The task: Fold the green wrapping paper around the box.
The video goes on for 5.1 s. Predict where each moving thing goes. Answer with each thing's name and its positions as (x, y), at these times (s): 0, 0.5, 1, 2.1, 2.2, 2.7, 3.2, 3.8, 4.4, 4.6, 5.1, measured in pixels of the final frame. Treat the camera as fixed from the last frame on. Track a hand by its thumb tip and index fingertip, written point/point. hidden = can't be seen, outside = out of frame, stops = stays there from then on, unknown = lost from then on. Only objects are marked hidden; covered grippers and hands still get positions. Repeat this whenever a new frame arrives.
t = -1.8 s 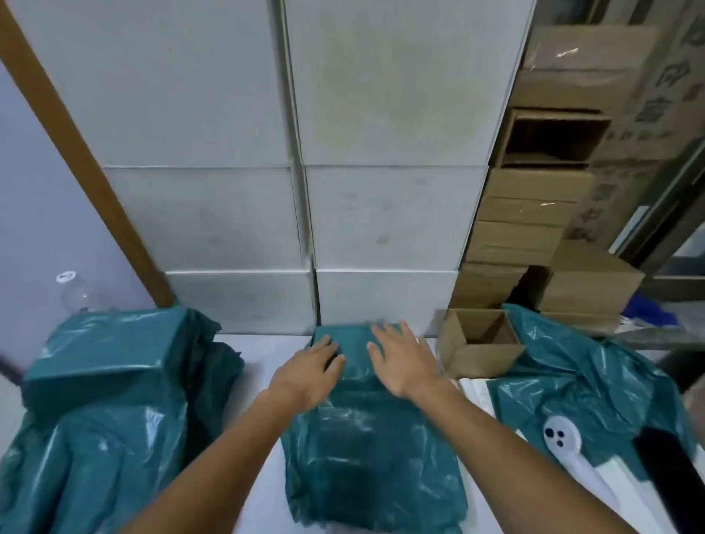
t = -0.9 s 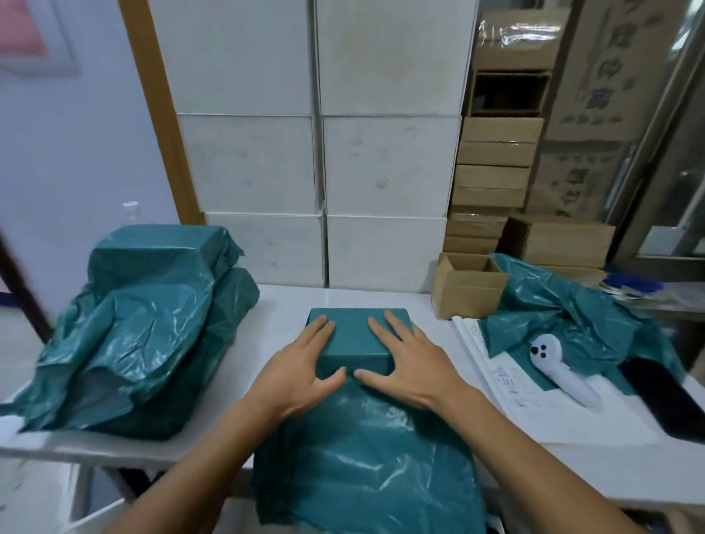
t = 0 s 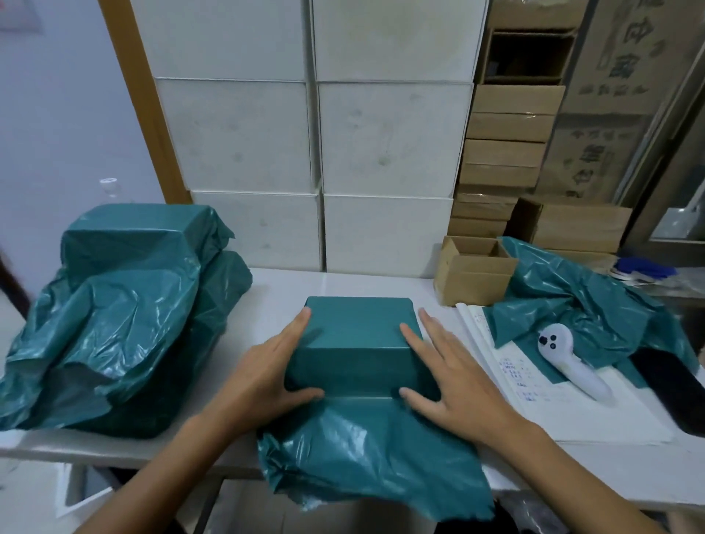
box in green plastic wrap: (357, 352) (360, 351) (371, 339) (361, 337) (361, 342) (362, 349) (357, 350) (356, 352) (356, 353) (359, 356) (360, 291)
left hand: (321, 389)/(307, 308) (268, 483)/(295, 437) (286, 311)/(282, 322) (310, 280)/(337, 274) (340, 284)/(361, 283) (359, 298)/(348, 314) (332, 297)/(343, 307) (313, 299)/(320, 314) (307, 302)/(323, 315) (311, 304)/(326, 313) (326, 258)/(330, 265)
right hand: (402, 391)/(402, 324) (464, 499)/(437, 446) (456, 318)/(449, 330) (409, 299)/(418, 300) (411, 298)/(419, 303) (378, 278)/(366, 270) (393, 303)/(390, 322) (389, 302)/(397, 318) (400, 305)/(401, 323) (399, 308)/(389, 315) (391, 255)/(386, 265)

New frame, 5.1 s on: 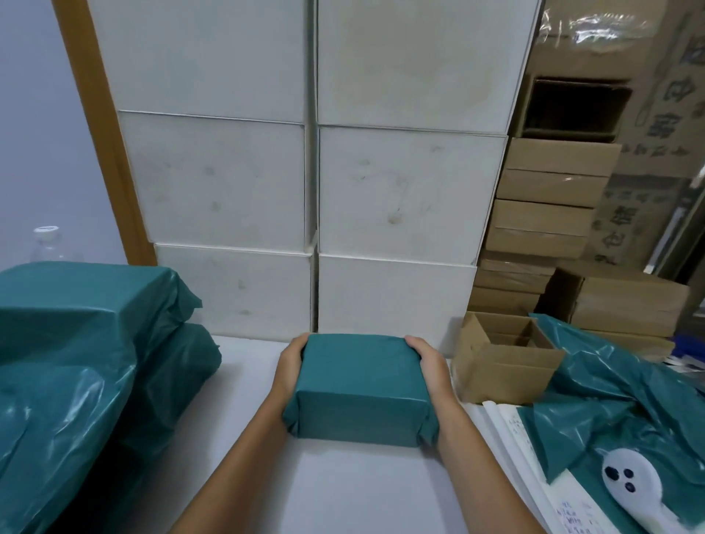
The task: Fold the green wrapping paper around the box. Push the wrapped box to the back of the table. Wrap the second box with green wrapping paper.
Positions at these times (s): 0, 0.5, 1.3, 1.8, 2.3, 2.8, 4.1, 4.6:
box in green plastic wrap: (360, 389) (364, 357) (361, 353) (368, 362) stops
box in green plastic wrap: (77, 325) (77, 325) (77, 325) (77, 325) (137, 312) (233, 282) (370, 423) (367, 421)
left hand: (317, 338)/(322, 349) (313, 310)/(315, 310) (307, 322)/(320, 314) (131, 238)/(164, 226) outside (32, 258)/(95, 292) outside (318, 506)/(347, 427)
right hand: (401, 335)/(394, 348) (412, 318)/(418, 333) (418, 316)/(401, 330) (262, 304)/(272, 284) (115, 314)/(128, 312) (254, 282)/(272, 269) outside (409, 508)/(410, 427)

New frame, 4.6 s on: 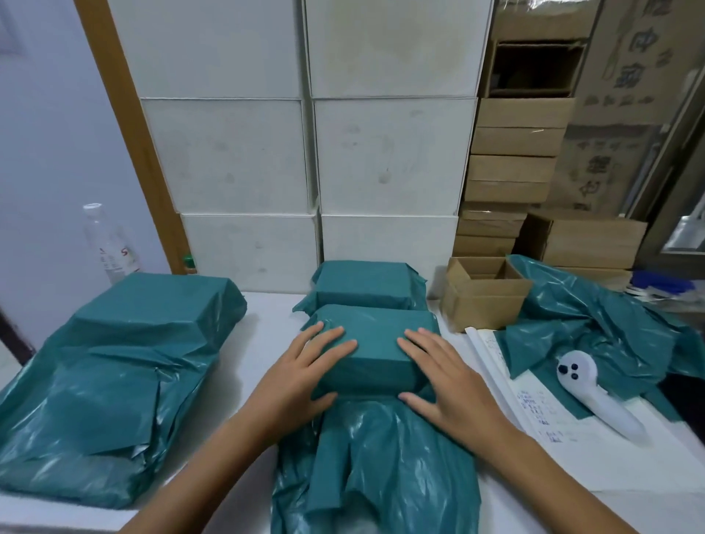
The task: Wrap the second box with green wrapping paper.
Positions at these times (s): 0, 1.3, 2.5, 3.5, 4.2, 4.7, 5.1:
box in green plastic wrap: (371, 355) (374, 366) (372, 371) (373, 384) (373, 398) (371, 398) (373, 404)
left hand: (333, 399)/(351, 342) (289, 518)/(313, 509) (311, 326)/(321, 331) (316, 333)/(324, 300) (372, 347)/(364, 344) (332, 341)/(353, 339) (314, 349)/(329, 358)
right hand: (401, 394)/(400, 339) (474, 515)/(450, 522) (432, 342)/(428, 346) (419, 333)/(438, 307) (372, 335)/(366, 328) (412, 343)/(402, 351) (413, 344)/(405, 354)

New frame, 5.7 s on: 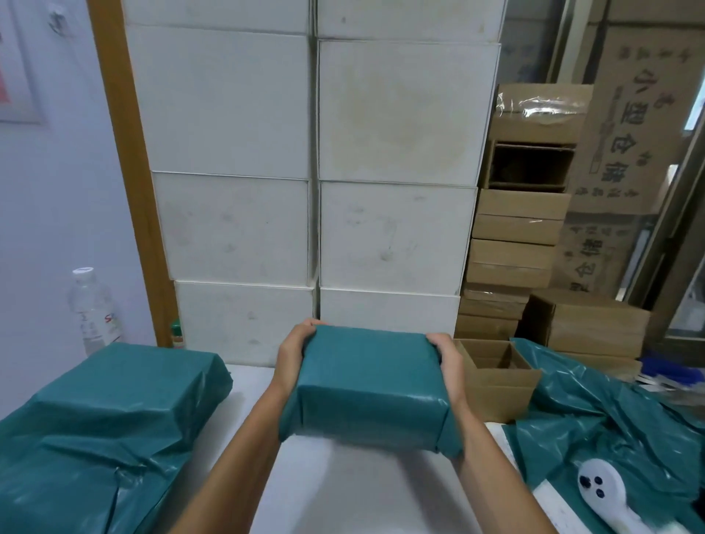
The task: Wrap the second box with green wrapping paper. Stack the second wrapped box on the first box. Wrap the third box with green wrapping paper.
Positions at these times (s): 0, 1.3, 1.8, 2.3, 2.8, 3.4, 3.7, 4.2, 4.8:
box in green plastic wrap: (371, 388) (366, 333) stops
box in green plastic wrap: (127, 405) (127, 405) (127, 405) (127, 405) (144, 401) (169, 396) (204, 438) (363, 453) (366, 446)
left hand: (316, 327)/(332, 335) (310, 306)/(327, 303) (309, 310)/(330, 320) (237, 297)/(255, 291) outside/(36, 395) (21, 403)/(63, 410) (24, 502)/(68, 458) (266, 514)/(283, 472) (346, 518)/(345, 449)
right hand: (420, 338)/(420, 352) (417, 300)/(399, 308) (417, 303)/(399, 306) (362, 309)/(354, 288) (163, 414)/(187, 385) (181, 423)/(197, 393) (248, 492)/(248, 446) (436, 522)/(436, 476) outside/(386, 455)

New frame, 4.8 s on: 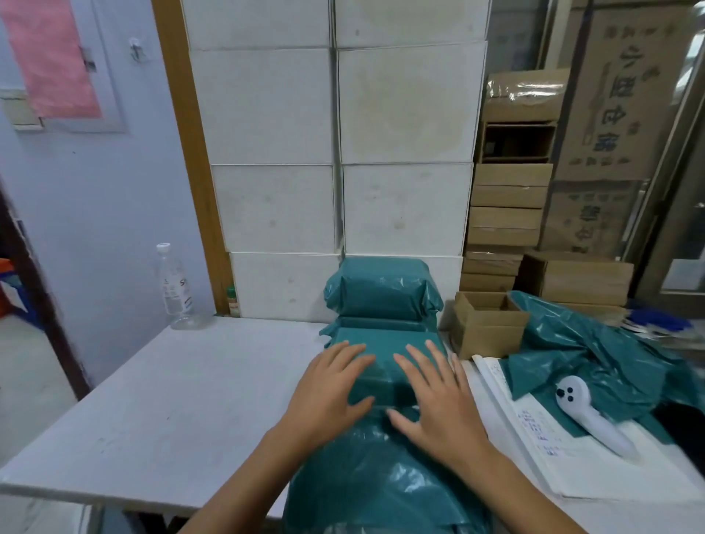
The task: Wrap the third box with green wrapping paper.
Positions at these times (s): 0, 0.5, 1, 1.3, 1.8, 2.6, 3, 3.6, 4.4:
box in green plastic wrap: (386, 372) (390, 377) (390, 376) (388, 380) (390, 376) (390, 385) (388, 400) (392, 401) (396, 409)
left hand: (371, 399)/(369, 359) (350, 412)/(373, 356) (323, 442)/(359, 406) (307, 506)/(336, 479) (317, 407)/(321, 404) (337, 318)/(345, 323) (335, 327)/(337, 328) (333, 337)/(350, 322) (376, 346)/(368, 351)
right hand: (390, 416)/(399, 364) (440, 420)/(418, 365) (493, 464)/(463, 436) (485, 515)/(462, 495) (520, 458)/(509, 480) (443, 332)/(451, 349) (439, 342)/(434, 353) (437, 347)/(446, 344) (425, 330)/(413, 320)

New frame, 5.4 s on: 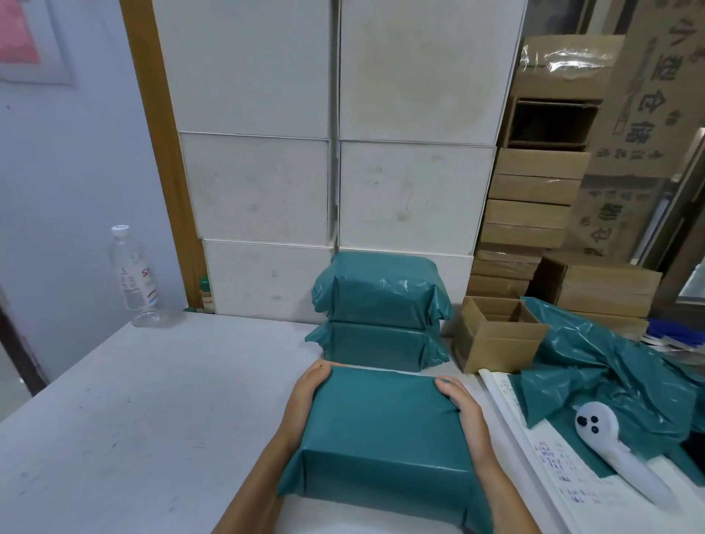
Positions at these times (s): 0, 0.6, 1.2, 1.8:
box in green plastic wrap: (386, 443) (389, 416) (387, 242) (385, 242)
left hand: (328, 369)/(345, 377) (323, 346)/(344, 354) (337, 193)/(340, 201) (319, 202)/(339, 209)
right hand: (435, 385)/(424, 387) (438, 352)/(428, 355) (446, 205)/(448, 208) (447, 205)/(444, 220)

